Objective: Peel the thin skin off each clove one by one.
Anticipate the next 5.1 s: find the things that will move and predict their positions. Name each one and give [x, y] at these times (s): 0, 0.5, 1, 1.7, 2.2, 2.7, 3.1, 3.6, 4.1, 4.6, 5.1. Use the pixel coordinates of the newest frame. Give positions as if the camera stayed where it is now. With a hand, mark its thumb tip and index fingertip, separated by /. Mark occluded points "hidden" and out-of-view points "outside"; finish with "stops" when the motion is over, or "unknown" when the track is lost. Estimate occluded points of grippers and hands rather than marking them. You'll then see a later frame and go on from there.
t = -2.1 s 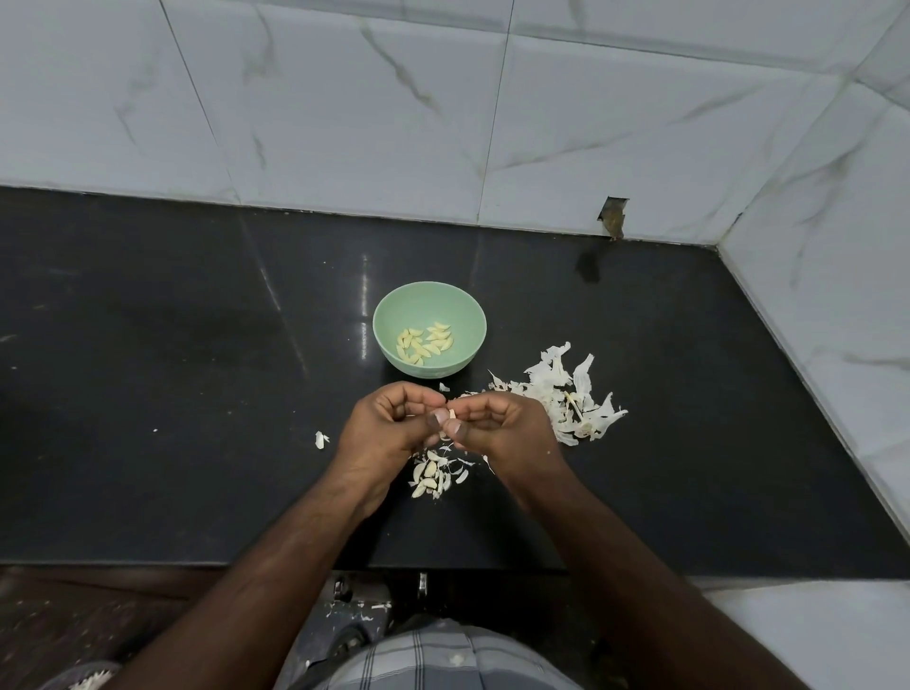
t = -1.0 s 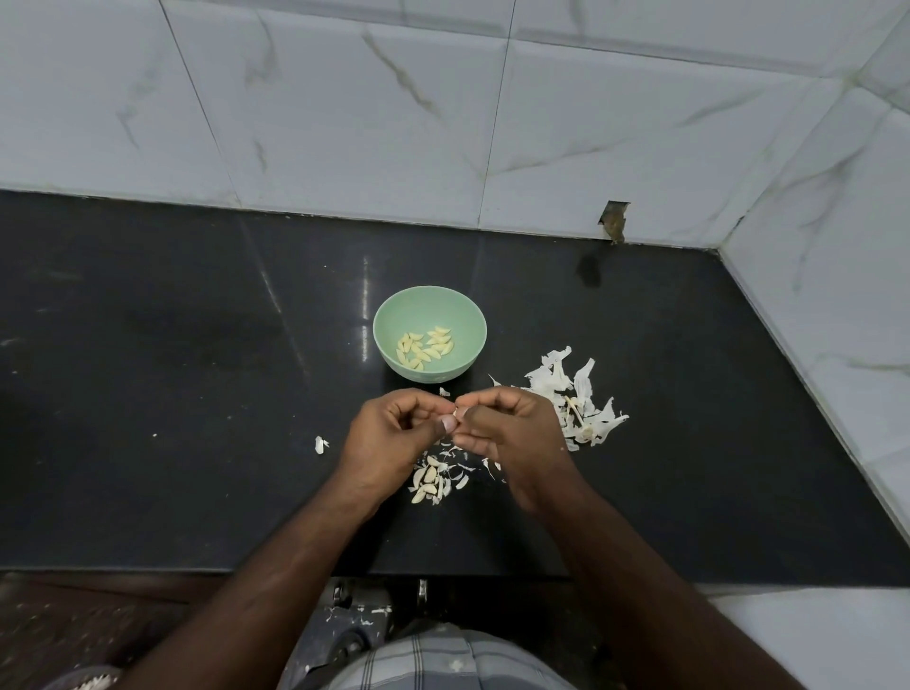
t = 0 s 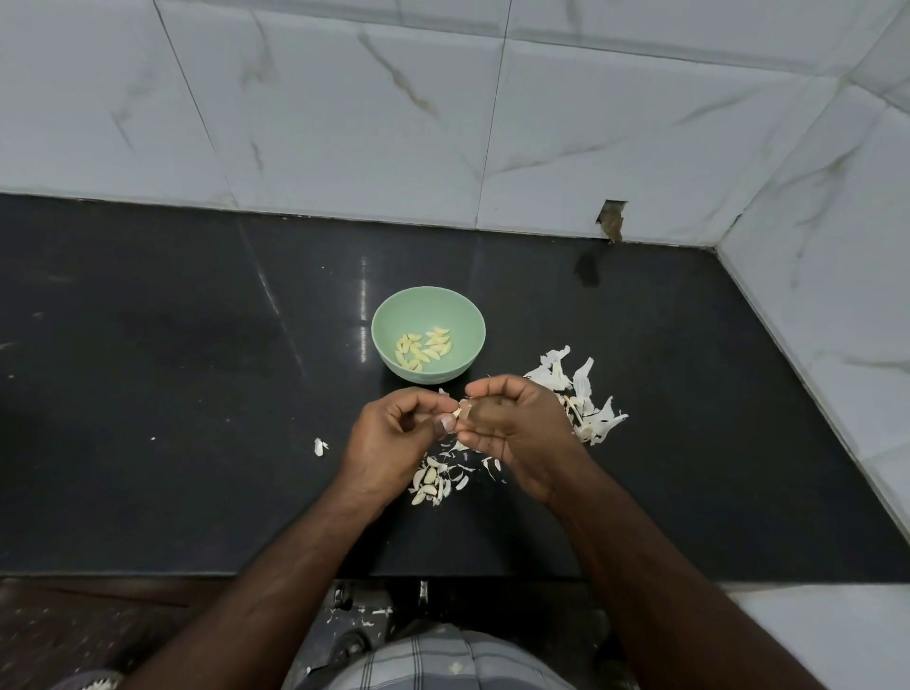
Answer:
small garlic clove: [459, 413] [459, 417] [456, 409] [459, 412] [454, 405] [448, 402] [442, 403] [451, 409] [461, 414] [455, 407] [442, 394]
left hand: [452, 421]/[457, 406] [456, 426]/[457, 414] [452, 417]/[451, 405] [449, 418]/[453, 408] [450, 410]/[449, 399] [445, 407]/[443, 398] [439, 408]/[439, 399] [446, 412]/[447, 400] [455, 422]/[460, 405] [451, 416]/[453, 400] [441, 404]/[440, 389]
right hand: [462, 412]/[468, 396] [469, 420]/[469, 403] [474, 402]/[471, 389] [469, 413]/[464, 393] [468, 409]/[466, 392] [451, 406]/[449, 396] [454, 413]/[444, 400] [454, 415]/[456, 392] [463, 423]/[472, 400] [461, 416]/[467, 391] [469, 425]/[463, 409]

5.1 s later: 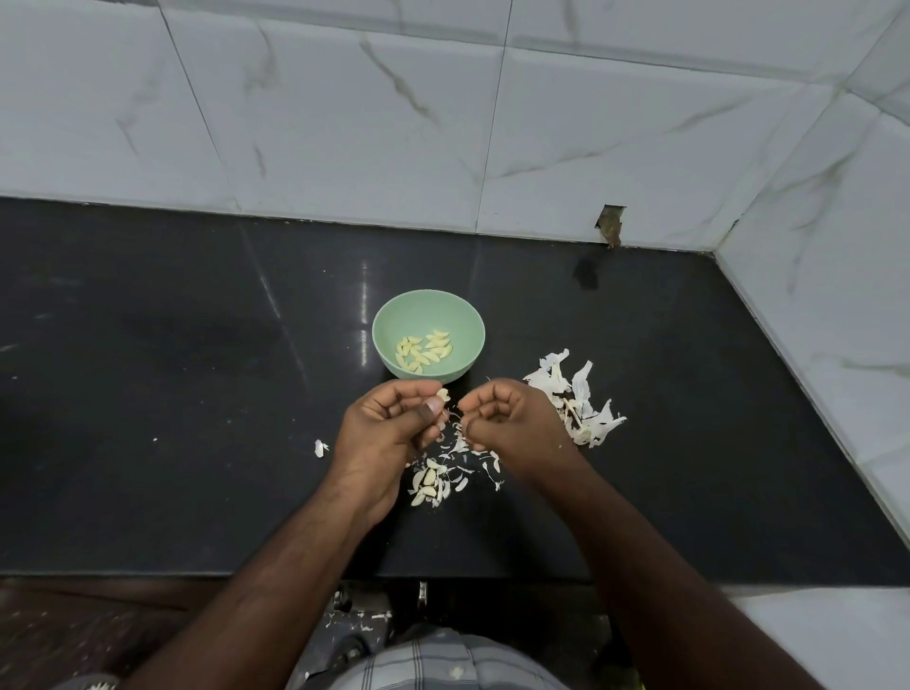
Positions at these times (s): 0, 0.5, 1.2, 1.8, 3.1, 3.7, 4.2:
small garlic clove: [442, 396] [454, 400] [461, 409] [456, 416] [447, 425] [455, 418] [460, 413]
left hand: [441, 405]/[440, 390] [451, 412]/[452, 399] [454, 418]/[457, 408] [447, 419]/[457, 418] [446, 423]/[449, 420] [450, 414]/[452, 410] [459, 430]/[462, 406]
right hand: [468, 427]/[462, 411] [455, 402]/[453, 396] [470, 398]/[465, 394] [464, 409]/[464, 394] [465, 414]/[457, 415] [456, 428]/[468, 417] [466, 417]/[472, 403]

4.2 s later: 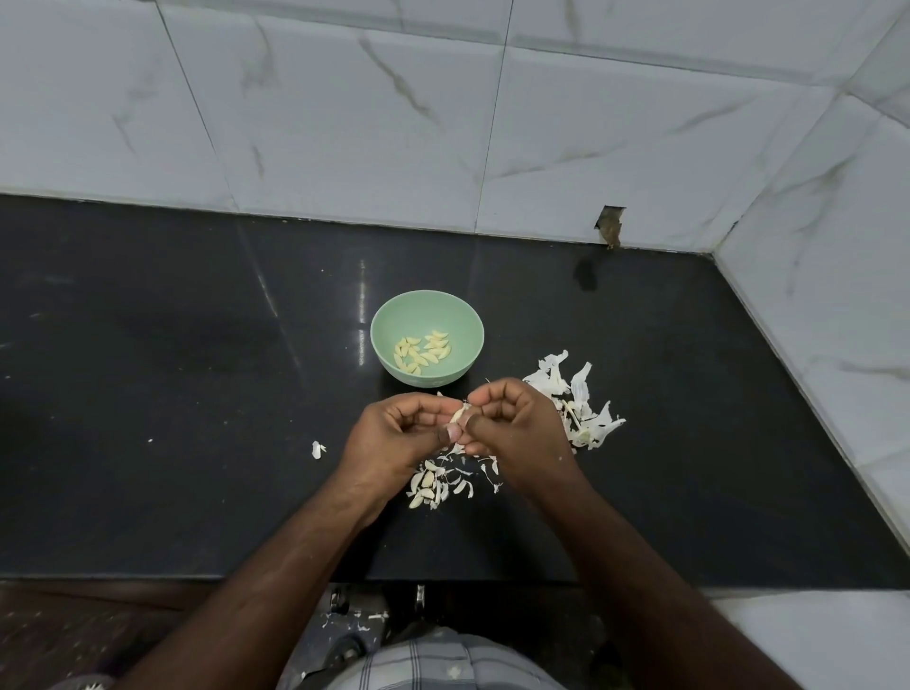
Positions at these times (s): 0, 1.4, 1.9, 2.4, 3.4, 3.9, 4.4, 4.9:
small garlic clove: [459, 415] [466, 421] [466, 420] [465, 412] [465, 416] [467, 421] [492, 406] [464, 410]
left hand: [458, 433]/[461, 409] [462, 427]/[465, 413] [457, 424]/[461, 414] [470, 429]/[469, 396] [458, 425]/[460, 412] [459, 418]/[469, 413] [450, 413]/[468, 382] [459, 408]/[457, 411]
right hand: [465, 419]/[471, 405] [473, 423]/[468, 421] [474, 420]/[467, 418] [472, 417]/[474, 407] [470, 416]/[466, 400] [472, 419]/[466, 409] [485, 409]/[485, 400] [467, 413]/[461, 392]

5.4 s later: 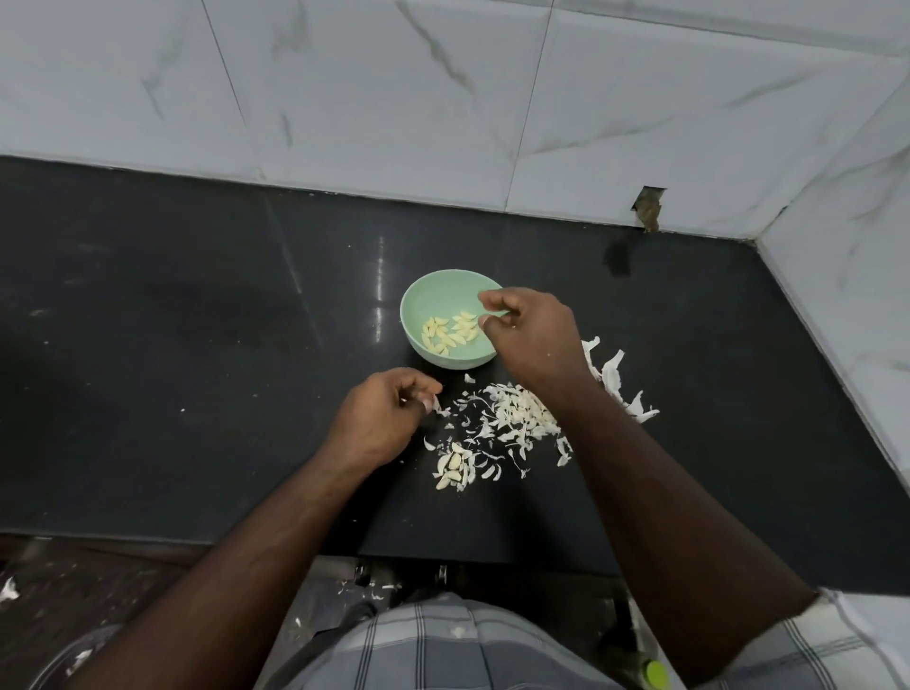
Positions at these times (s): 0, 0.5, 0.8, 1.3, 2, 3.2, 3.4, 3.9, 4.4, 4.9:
small garlic clove: hidden hidden hidden [451, 443] [466, 419] [491, 411] [493, 413] [491, 396] [498, 397] [499, 404]
left hand: [429, 400]/[443, 391] [460, 485]/[451, 450] [437, 451]/[443, 451] [430, 441]/[437, 444] [468, 424]/[464, 415] [494, 414]/[490, 410] [493, 417]/[490, 411] [488, 409]/[490, 398] [493, 405]/[483, 403] [491, 409]/[492, 406]
right hand: [485, 316]/[480, 296] [468, 472]/[466, 451] [463, 454]/[457, 439] [461, 456]/[461, 447] [473, 421]/[471, 415] [497, 411]/[484, 401] [499, 414]/[487, 411] [508, 400]/[496, 386] [491, 406]/[492, 384] [490, 411]/[491, 393]

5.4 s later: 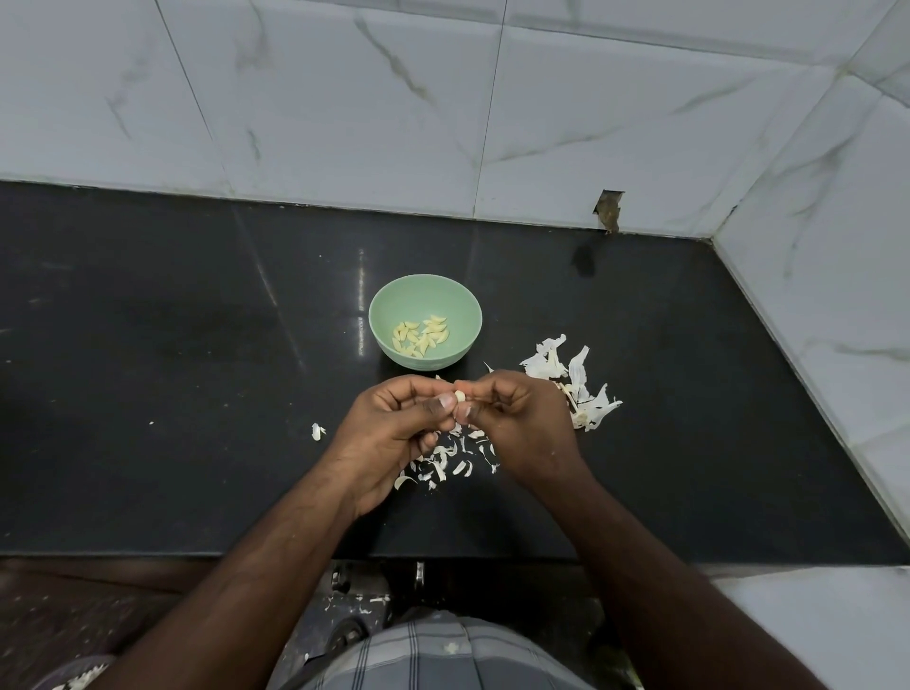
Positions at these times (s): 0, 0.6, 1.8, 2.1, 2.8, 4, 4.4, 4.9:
right hand: [457, 409]/[453, 392] [459, 399]/[452, 384] [464, 406]/[462, 383] [463, 405]/[459, 380] [461, 402]/[467, 386] [461, 397]/[460, 402] [461, 397]/[459, 394] [471, 394]/[465, 376]

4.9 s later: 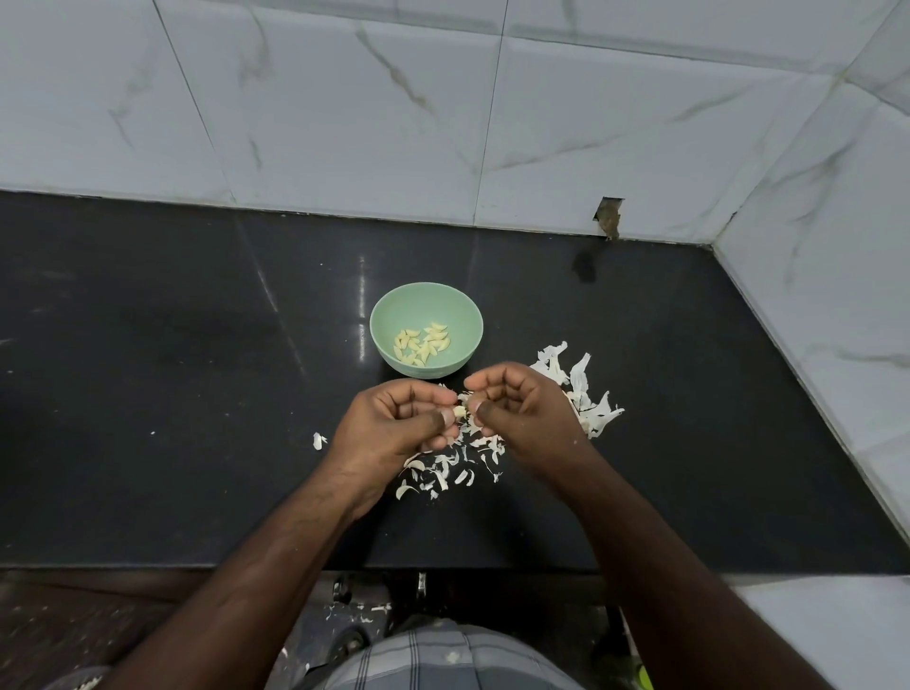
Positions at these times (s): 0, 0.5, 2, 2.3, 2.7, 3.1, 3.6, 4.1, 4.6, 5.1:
right hand: [472, 403]/[467, 386] [465, 418]/[462, 394] [465, 414]/[465, 397] [463, 410]/[468, 403] [468, 408]/[471, 400] [467, 407]/[472, 392] [463, 412]/[467, 398] [464, 414]/[466, 403] [463, 405]/[459, 389] [488, 390]/[475, 374]

